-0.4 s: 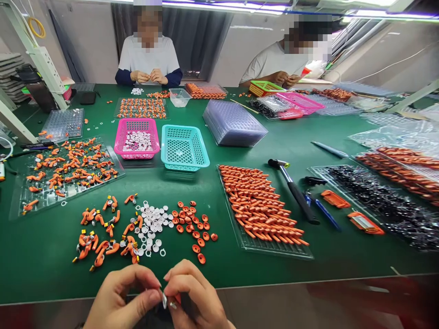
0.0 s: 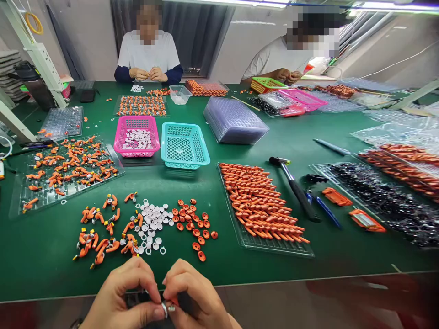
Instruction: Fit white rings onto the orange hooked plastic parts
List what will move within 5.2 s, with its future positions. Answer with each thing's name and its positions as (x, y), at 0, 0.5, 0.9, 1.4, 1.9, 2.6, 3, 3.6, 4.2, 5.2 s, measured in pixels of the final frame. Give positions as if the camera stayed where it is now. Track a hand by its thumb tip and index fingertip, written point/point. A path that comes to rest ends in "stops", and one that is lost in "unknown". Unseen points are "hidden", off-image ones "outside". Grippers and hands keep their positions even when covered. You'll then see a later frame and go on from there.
orange hooked plastic part: (173, 304) (176, 310) (183, 305) (192, 269) (185, 269) (183, 268) (179, 271) (178, 272) (173, 283) (168, 287)
white plastic ring: (165, 311) (164, 315) (160, 271) (158, 241) hidden hidden hidden hidden hidden hidden
white plastic ring: hidden hidden hidden hidden (157, 251) (164, 263) (164, 268) (164, 272) (163, 283) (160, 297)
left hand: (165, 307)/(158, 311) (151, 304)/(159, 317) unknown
right hand: (168, 299)/(164, 304) (173, 307)/(166, 315) (177, 298)/(177, 305) (184, 264)/(184, 274) (177, 265)/(179, 274) (174, 263)/(177, 272) (169, 267)/(173, 277) (166, 270)/(168, 274) (168, 284)/(163, 287) (167, 306)/(170, 282)

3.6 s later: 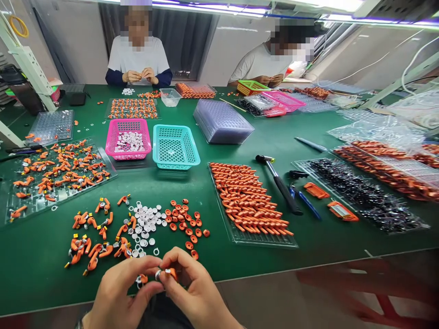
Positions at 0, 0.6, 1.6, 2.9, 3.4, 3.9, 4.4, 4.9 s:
orange hooked plastic part: (171, 273) (166, 284) (162, 289) (161, 275) (172, 281) (222, 287) (226, 288) (198, 283)
white plastic ring: (158, 274) (157, 285) (154, 299) (171, 279) (161, 281) (209, 281) (210, 281) (181, 280)
round orange cap: (190, 246) (190, 246) (190, 246) (190, 246) (190, 246) (190, 246) (179, 259) (165, 275)
left hand: (157, 277)/(160, 264) (149, 287)/(149, 268) (164, 274)/(163, 278) (150, 279)/(155, 279) (162, 282)/(165, 288) (190, 261)/(196, 256) (179, 245)/(189, 253) (168, 281)/(172, 270)
right hand: (160, 272)/(162, 276) (161, 286)/(158, 290) (160, 308)/(164, 283) (158, 283)/(161, 278) (169, 284)/(164, 277) (213, 280)/(212, 289) (212, 279)/(217, 292) (185, 277)/(190, 289)

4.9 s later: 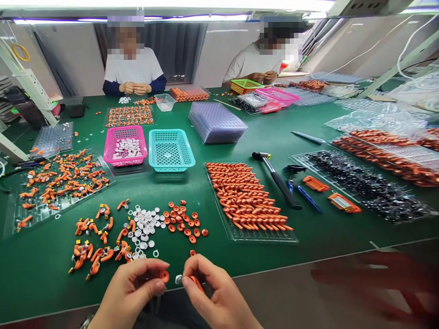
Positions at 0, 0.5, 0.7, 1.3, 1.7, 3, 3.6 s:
orange hooked plastic part: (195, 282) (180, 287) (180, 288) (177, 282) (175, 283) (163, 291) (161, 287)
white plastic ring: (178, 280) (163, 283) (163, 282) hidden hidden hidden hidden
round orange cap: (164, 276) (159, 283) (159, 283) hidden hidden hidden (158, 286)
left hand: (166, 281)/(170, 271) (159, 286)/(164, 284) (160, 287)/(165, 285) (162, 286)/(164, 287) (160, 290)/(168, 288) (167, 292)/(167, 288) (163, 293)/(158, 287)
right hand: (182, 277)/(187, 288) (168, 282)/(173, 293) (168, 283)/(172, 293) (170, 286)/(170, 288) (165, 290)/(169, 293) (160, 290)/(166, 288) (167, 293)/(158, 284)

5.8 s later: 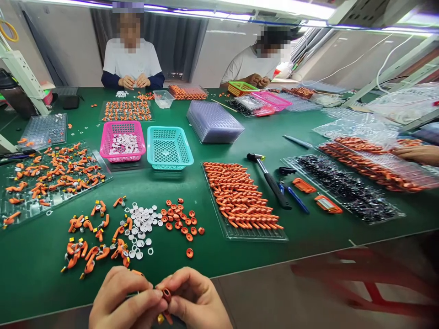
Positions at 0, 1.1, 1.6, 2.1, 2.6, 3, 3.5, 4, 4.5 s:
orange hooked plastic part: (165, 311) hidden (162, 287) (162, 290) (160, 291) (161, 287) (162, 287) (164, 296) (169, 298)
round orange cap: (167, 293) hidden (154, 275) (158, 275) (159, 277) (158, 270) (165, 278) (158, 286) (160, 277)
left hand: (154, 298)/(160, 300) (160, 301)/(170, 300) (154, 280)/(156, 263) (157, 281)/(156, 278) (161, 281)/(155, 284) (164, 295)/(157, 293) (159, 290)/(155, 295) (163, 288)/(155, 291) (156, 290)/(163, 294)
right hand: (168, 307)/(170, 290) (164, 309)/(167, 285) (162, 300)/(158, 281) (161, 300)/(161, 280) (161, 300)/(163, 282) (160, 296)/(167, 280) (156, 296)/(161, 281) (157, 295)/(162, 294) (160, 295)/(164, 289)

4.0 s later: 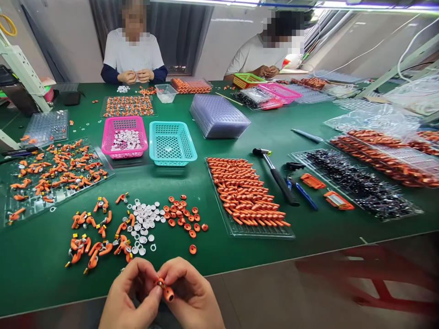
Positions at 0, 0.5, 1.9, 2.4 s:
orange hooked plastic part: (167, 292) (171, 294) (166, 279) (168, 279)
round orange cap: (160, 281) (162, 274) (174, 273) (171, 278)
left hand: (165, 284)/(157, 287) (158, 286)/(165, 291) (159, 283)/(167, 289) (166, 278)/(160, 288)
right hand: (160, 291)/(164, 290) (162, 291)/(166, 285) (161, 287)/(168, 277) (161, 287)/(166, 283)

